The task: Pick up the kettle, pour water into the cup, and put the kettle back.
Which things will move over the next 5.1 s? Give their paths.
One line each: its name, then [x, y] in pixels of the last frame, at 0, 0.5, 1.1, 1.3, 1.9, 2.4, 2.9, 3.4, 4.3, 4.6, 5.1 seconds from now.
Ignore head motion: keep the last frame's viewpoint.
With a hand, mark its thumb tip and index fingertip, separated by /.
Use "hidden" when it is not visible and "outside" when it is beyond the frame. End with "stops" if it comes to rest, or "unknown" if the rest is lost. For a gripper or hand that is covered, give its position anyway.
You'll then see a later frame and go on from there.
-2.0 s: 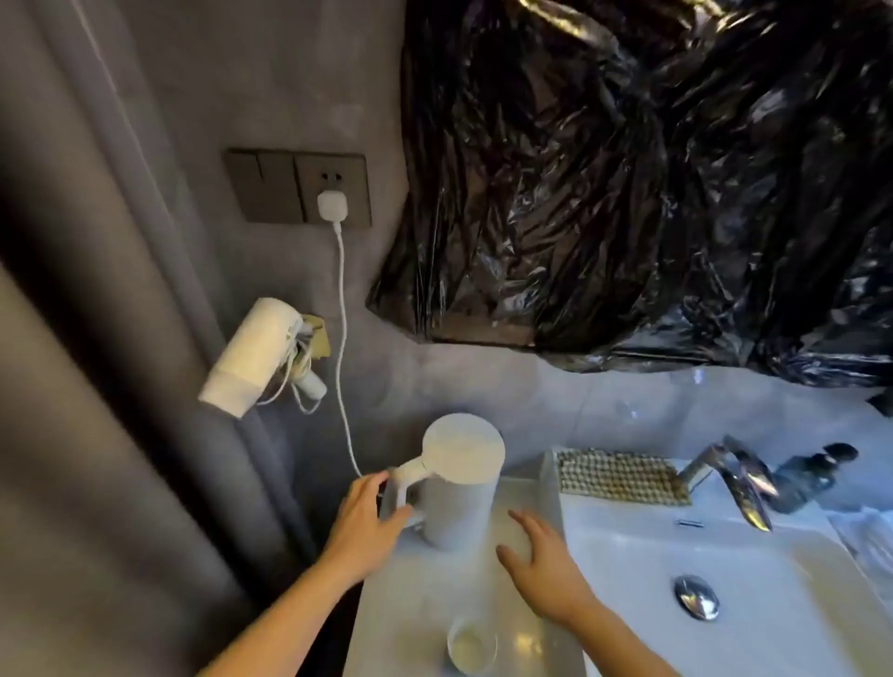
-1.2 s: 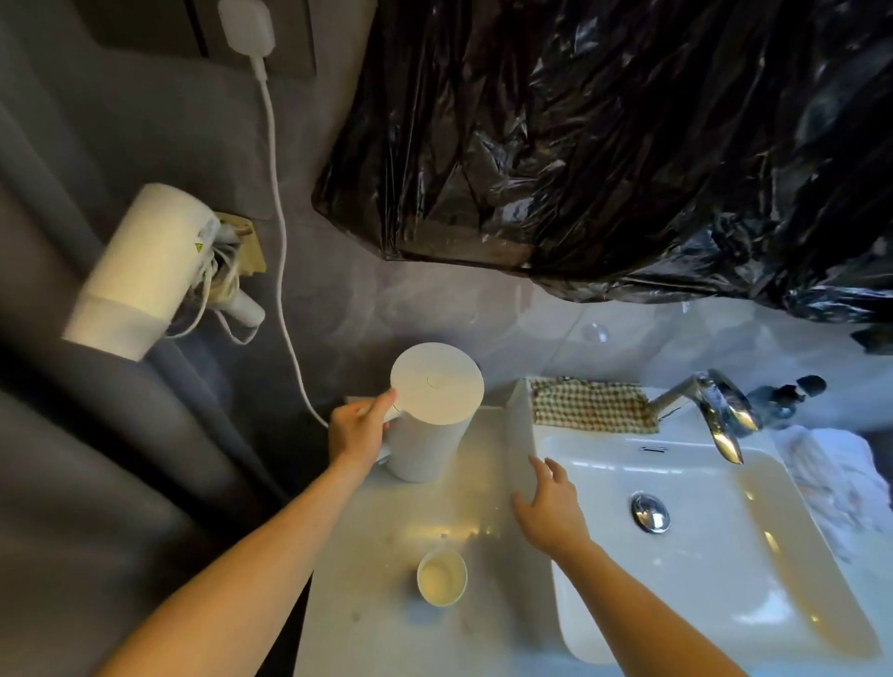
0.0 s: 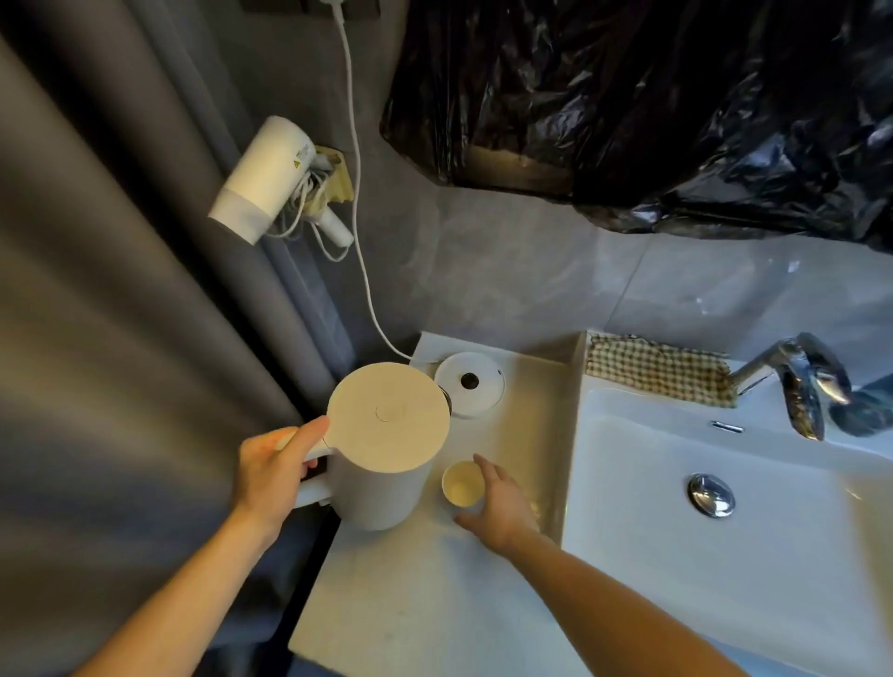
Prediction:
white electric kettle: [382, 448] [357, 498] [364, 525] [365, 524] [365, 521] [369, 520] [369, 517] [366, 512] [393, 452] [427, 394] [466, 349]
left hand: [328, 421]/[328, 446] [322, 455]/[309, 495] [362, 471]/[323, 513] [366, 469]/[328, 508] [390, 470]/[357, 499] [404, 472]/[363, 495] [411, 469]/[370, 490] [402, 464]/[360, 487] [351, 398]/[346, 428] [378, 356]/[379, 376] [426, 319]/[427, 340]
right hand: [454, 515]/[479, 454] [447, 544]/[487, 489] [492, 580]/[529, 527] [498, 580]/[532, 526] [537, 569]/[555, 517] [540, 586]/[558, 528] [540, 583]/[559, 525] [541, 580]/[559, 523] [525, 555]/[550, 500] [521, 500]/[547, 450] [528, 455]/[552, 413]

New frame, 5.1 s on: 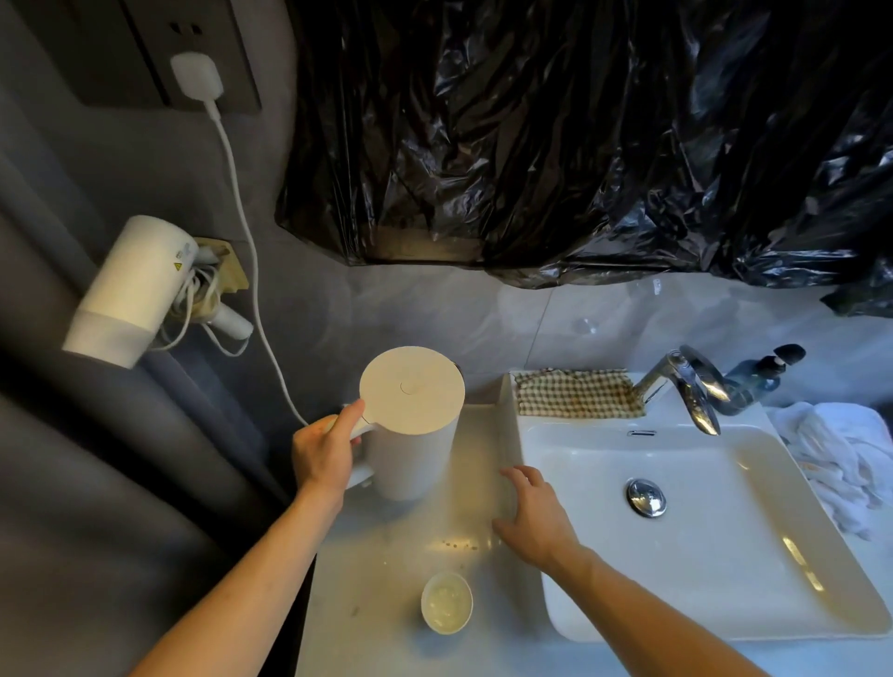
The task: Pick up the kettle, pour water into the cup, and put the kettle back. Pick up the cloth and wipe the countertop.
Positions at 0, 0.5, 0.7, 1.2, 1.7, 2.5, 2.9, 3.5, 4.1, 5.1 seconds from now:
checkered cloth: [578, 394] [578, 394] [578, 394] [578, 394] [578, 394] [578, 394] [575, 395] [536, 423] outside outside
left hand: [361, 405]/[368, 430] [372, 395]/[379, 412] [376, 388]/[382, 414] [368, 396]/[378, 415] [360, 407]/[369, 429] [457, 545]/[446, 517] [498, 472]/[490, 450] [514, 459]/[503, 422] outside outside
right hand: [491, 517]/[502, 465] [491, 519]/[501, 474] [489, 520]/[500, 476] [494, 534]/[502, 486] [498, 560]/[505, 508] [541, 504]/[549, 458] [530, 420]/[549, 373] [557, 407]/[540, 402] outside outside

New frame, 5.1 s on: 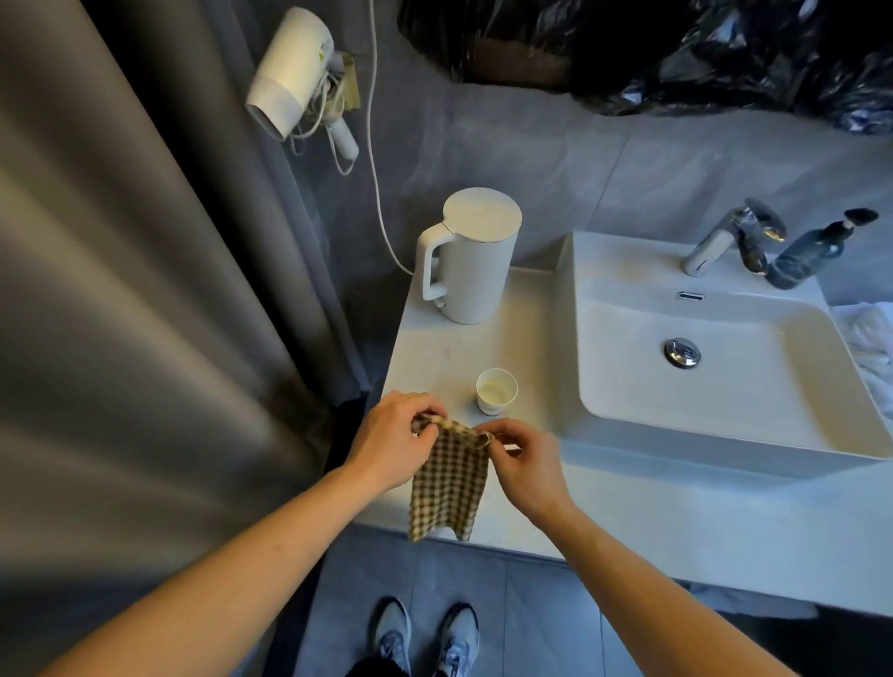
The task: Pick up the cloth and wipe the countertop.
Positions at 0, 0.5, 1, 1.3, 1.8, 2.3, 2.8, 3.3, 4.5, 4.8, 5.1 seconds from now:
checkered cloth: [449, 477] [455, 472] [443, 453] [430, 400] [433, 362] [415, 332] [428, 373] [406, 412] [386, 416] [428, 346] [392, 408]
left hand: [434, 425]/[447, 418] [427, 488]/[444, 464] [387, 424]/[403, 384] [387, 412]/[398, 351] [387, 412]/[388, 343] [359, 406]/[374, 374] [383, 359]/[405, 329] [397, 345]/[411, 319] stops
right hand: [489, 438]/[474, 435] [483, 512]/[469, 485] [411, 464]/[444, 433] [408, 405]/[432, 382] [418, 370]/[437, 347] [398, 339]/[413, 317] [426, 397]/[432, 364] [396, 436]/[402, 402] [396, 453]/[384, 410] [424, 363]/[429, 336] [398, 443]/[391, 403]

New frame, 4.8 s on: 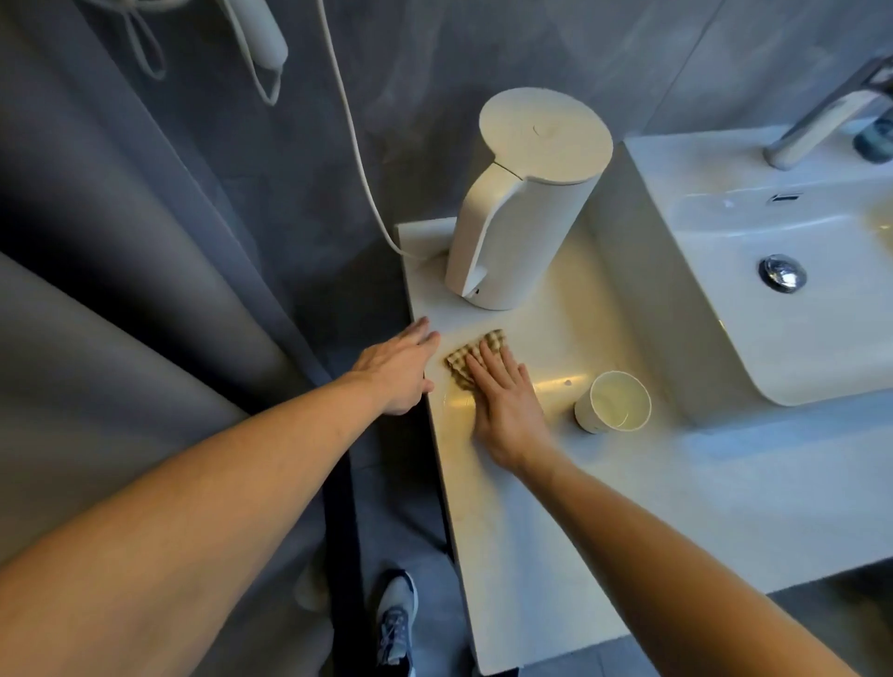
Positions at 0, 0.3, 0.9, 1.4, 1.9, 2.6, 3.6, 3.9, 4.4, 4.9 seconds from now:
small white paper cup: [615, 403] [615, 403] [615, 403] [615, 403] [615, 403] [615, 403] [615, 403] [615, 403] [614, 405] [558, 385]
checkered cloth: [479, 363] [476, 481] [481, 492] [501, 498] [473, 409] [503, 510] [545, 498] [656, 562] [667, 504] [630, 400]
left hand: [431, 379]/[436, 324] [429, 379]/[435, 323] [429, 378]/[435, 322] [427, 379]/[434, 324] [427, 378]/[436, 324] [411, 382]/[435, 326] [481, 455]/[460, 378] [474, 456]/[459, 381] [635, 441]/[591, 358] [590, 414]/[559, 339]
right hand: [478, 388]/[472, 347] [497, 526]/[469, 472] [498, 532]/[474, 479] [501, 554]/[476, 492] [453, 445]/[445, 396] [473, 556]/[469, 495] [517, 543]/[515, 482] [636, 610]/[630, 542] [632, 539]/[647, 481] [599, 419]/[607, 372]

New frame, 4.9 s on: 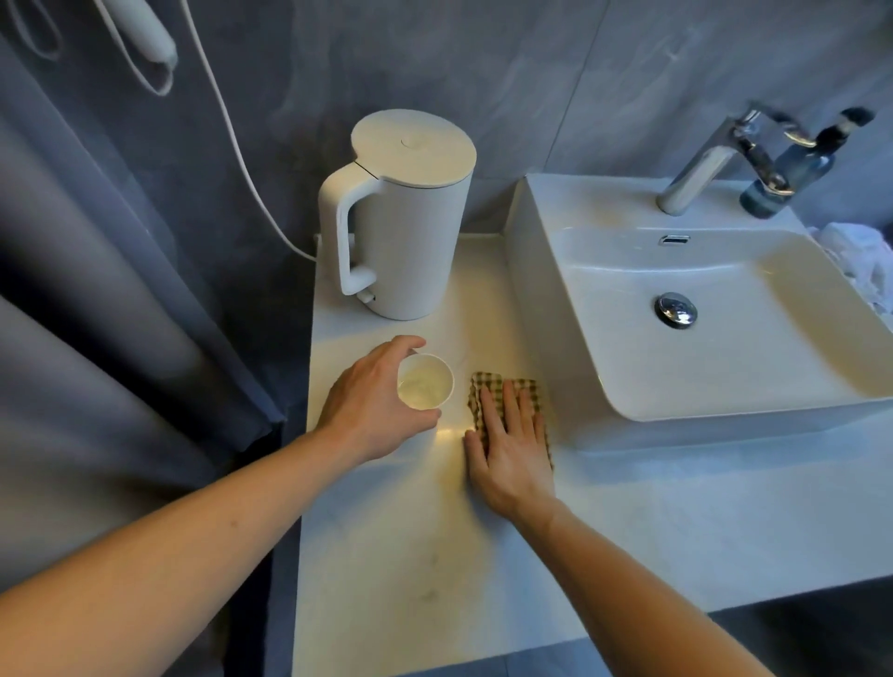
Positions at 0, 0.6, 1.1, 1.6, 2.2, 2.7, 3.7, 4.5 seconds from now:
small white paper cup: [423, 384] [392, 366] stops
checkered cloth: [507, 412] [474, 428] [477, 344] [482, 340] [490, 364] [484, 504] [452, 447] [391, 560]
left hand: [445, 412]/[422, 337] [388, 428]/[344, 341] [381, 448]/[342, 350] [380, 447]/[341, 350] [379, 448]/[340, 349] [377, 450]/[341, 350] [377, 453]/[339, 355] [296, 529]/[321, 483]
right hand: [473, 427]/[490, 383] [479, 460]/[456, 421] [460, 355]/[453, 323] [467, 353]/[461, 321] [471, 376]/[471, 337] [461, 552]/[452, 487] [414, 479]/[425, 422] [347, 604]/[362, 526]

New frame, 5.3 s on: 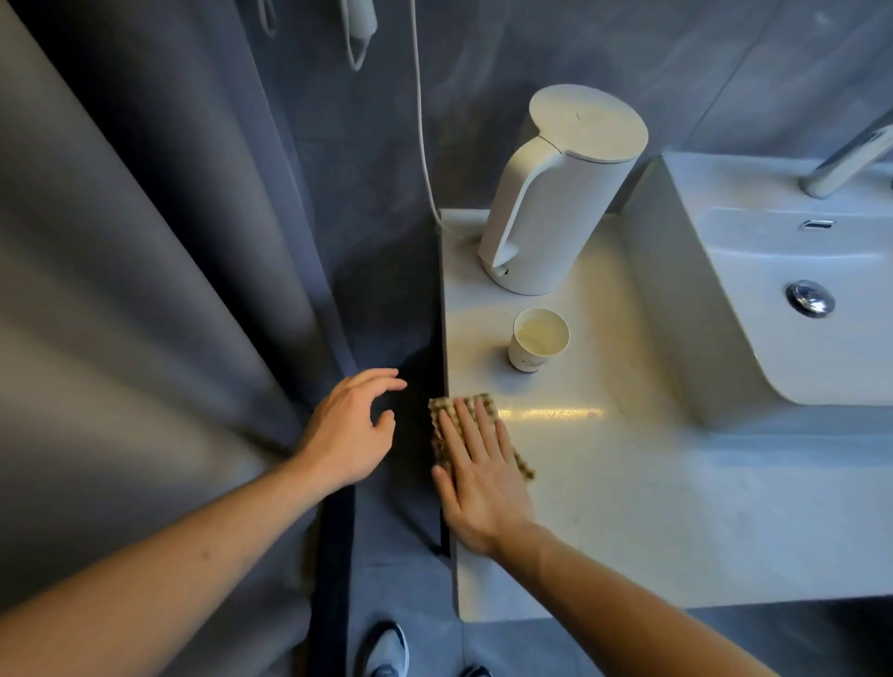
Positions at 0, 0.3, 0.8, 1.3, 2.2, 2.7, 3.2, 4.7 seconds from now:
small white paper cup: [537, 339] [537, 339] [537, 339] [537, 339] [537, 339] [537, 339] [537, 339] [623, 312]
checkered cloth: [474, 437] [466, 356] [496, 449] [527, 487] [633, 468] [609, 385] [612, 330] [656, 411]
left hand: [384, 413]/[405, 385] [369, 414]/[385, 383] [426, 402]/[443, 364] [428, 403]/[434, 360] [483, 427]/[466, 335] [485, 425]/[470, 332] [480, 426]/[470, 330] [639, 339]/[626, 271]
right hand: [437, 464]/[448, 408] [435, 371]/[453, 330] [464, 473]/[478, 421] [498, 518]/[508, 460] [601, 491]/[614, 441] [579, 402]/[587, 358] [582, 338]/[590, 305] [624, 418]/[641, 379]

